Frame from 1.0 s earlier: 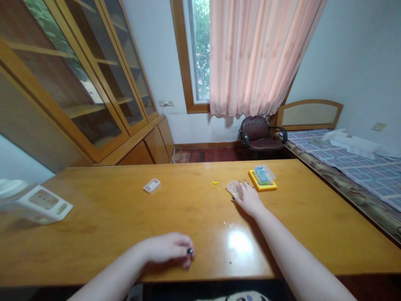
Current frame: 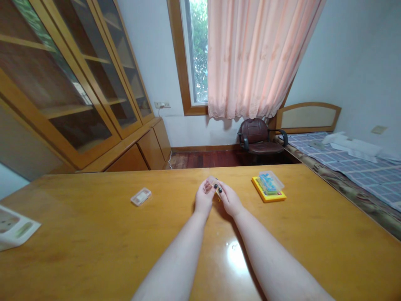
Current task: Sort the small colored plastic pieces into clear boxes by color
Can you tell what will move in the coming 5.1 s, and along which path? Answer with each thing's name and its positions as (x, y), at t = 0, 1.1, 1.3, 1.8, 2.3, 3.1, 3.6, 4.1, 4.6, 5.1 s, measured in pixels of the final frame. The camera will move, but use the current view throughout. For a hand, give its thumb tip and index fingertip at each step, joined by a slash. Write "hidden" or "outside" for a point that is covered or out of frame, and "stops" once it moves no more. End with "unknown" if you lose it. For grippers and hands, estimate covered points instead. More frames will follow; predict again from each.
clear plastic box: (214, 183) (211, 186) (210, 184) (212, 185) (211, 186) (213, 189) (214, 186) (217, 187) (220, 188) (211, 181)
bunch of yellow plastic pieces: hidden hidden hidden hidden hidden hidden (210, 190) (215, 193) (218, 193) (219, 196)
left hand: (215, 186)/(209, 180) (215, 186)/(208, 182) (216, 188)/(208, 181) (217, 187)/(209, 182) (213, 185)/(206, 180) (216, 186)/(211, 184) (218, 188)/(209, 178) (221, 195)/(215, 177) (224, 197)/(219, 178) (215, 186)/(204, 174)
right hand: (219, 191)/(214, 181) (219, 190)/(214, 186) (219, 190)/(215, 186) (220, 189)/(217, 187) (217, 191)/(212, 185) (221, 188)/(216, 189) (223, 186)/(219, 183) (227, 186)/(222, 183) (228, 184)/(223, 182) (223, 184)/(221, 180)

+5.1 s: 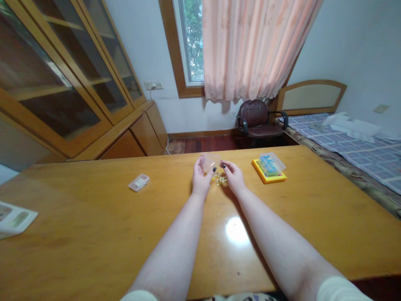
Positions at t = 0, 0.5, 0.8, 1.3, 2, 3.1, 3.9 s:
clear plastic box: (210, 165) (209, 165) (211, 164) (211, 167) (188, 167) (193, 165) (193, 165)
small clear box with white contents: (139, 182) (139, 182) (139, 182) (139, 182) (139, 182) (145, 178) (176, 166)
left hand: (214, 169)/(203, 157) (210, 165)/(204, 161) (212, 166)/(208, 161) (207, 165)/(209, 164) (187, 168)/(175, 165) (159, 179)/(144, 174) (192, 181)/(191, 167)
right hand: (223, 167)/(221, 163) (215, 175)/(216, 164) (220, 172)/(216, 166) (220, 174)/(214, 169) (222, 171)/(220, 162) stops

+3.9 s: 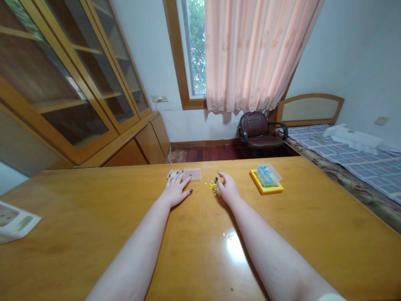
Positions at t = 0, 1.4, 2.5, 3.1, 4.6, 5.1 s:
clear plastic box: (269, 174) (271, 174) (231, 178) (224, 179) (214, 186) (212, 184)
bunch of yellow plastic pieces: (215, 188) (215, 189) (229, 199) (213, 208) stops
bunch of blue plastic pieces: (265, 173) hidden (225, 176) (222, 183) hidden hidden
left hand: (190, 190)/(189, 176) (211, 185)/(213, 179) (228, 210)/(234, 201) (209, 183)/(219, 184) (218, 186)/(214, 186) (217, 184)/(212, 181)
right hand: (218, 179)/(217, 172) (246, 169)/(253, 162) (231, 182)/(234, 174) (228, 180)/(225, 178) (221, 189)/(215, 187) (219, 189)/(213, 183)

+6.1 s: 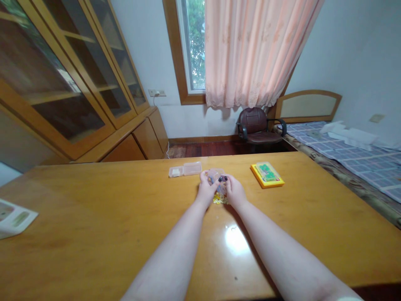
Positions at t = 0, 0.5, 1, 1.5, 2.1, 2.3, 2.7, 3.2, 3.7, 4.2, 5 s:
clear plastic box: (217, 180) (220, 179) (224, 184) (210, 174) (215, 176) (223, 172) (232, 173) (227, 171) (222, 169) (219, 167) (219, 167)
bunch of blue plastic pieces: (214, 181) (217, 183) (221, 188) (220, 189) (220, 189) (220, 189) (225, 189) (226, 192) (224, 189) (220, 189) (220, 189)
left hand: (220, 179)/(211, 172) (224, 186)/(217, 170) (226, 195)/(227, 175) (216, 176)/(207, 165) (220, 179)/(210, 166) (217, 178)/(209, 166) (226, 194)/(225, 181) (229, 197)/(229, 185) (224, 192)/(227, 184) (194, 179)/(186, 171) (191, 177)/(184, 169)
right hand: (226, 179)/(221, 177) (233, 176)/(228, 175) (234, 178)/(230, 174) (217, 188)/(216, 173) (220, 184)/(217, 175) (227, 180)/(225, 170) (236, 181)/(232, 171) (226, 180)/(225, 173) (225, 179)/(225, 172) (228, 177)/(227, 173) (224, 182)/(224, 173)

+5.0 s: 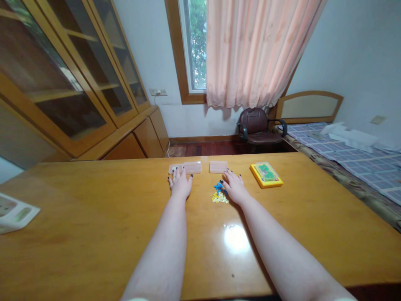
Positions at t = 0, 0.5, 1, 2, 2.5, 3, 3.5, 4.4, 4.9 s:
clear plastic box: (219, 166) (219, 166) (219, 166) (209, 166) stops
right hand: (223, 181)/(223, 173) (222, 180)/(224, 168) (220, 178)/(221, 169) (220, 177)/(219, 166) (223, 172)/(221, 167) (223, 167)/(220, 164) (226, 170)/(221, 167) (220, 176)/(218, 167) (219, 178)/(217, 169)

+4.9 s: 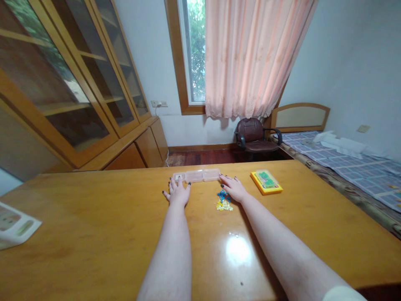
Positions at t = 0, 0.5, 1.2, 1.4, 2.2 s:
clear box of green pieces: (266, 180) (266, 180) (266, 180) (266, 180) (229, 176)
left hand: (188, 183)/(179, 178) (192, 183)/(185, 175) (192, 183)/(185, 175) (191, 182)/(185, 174) (195, 178)/(194, 172)
right hand: (222, 186)/(219, 177) (219, 190)/(216, 178) (223, 185)/(220, 174) (225, 182)/(223, 174) (229, 184)/(232, 173)

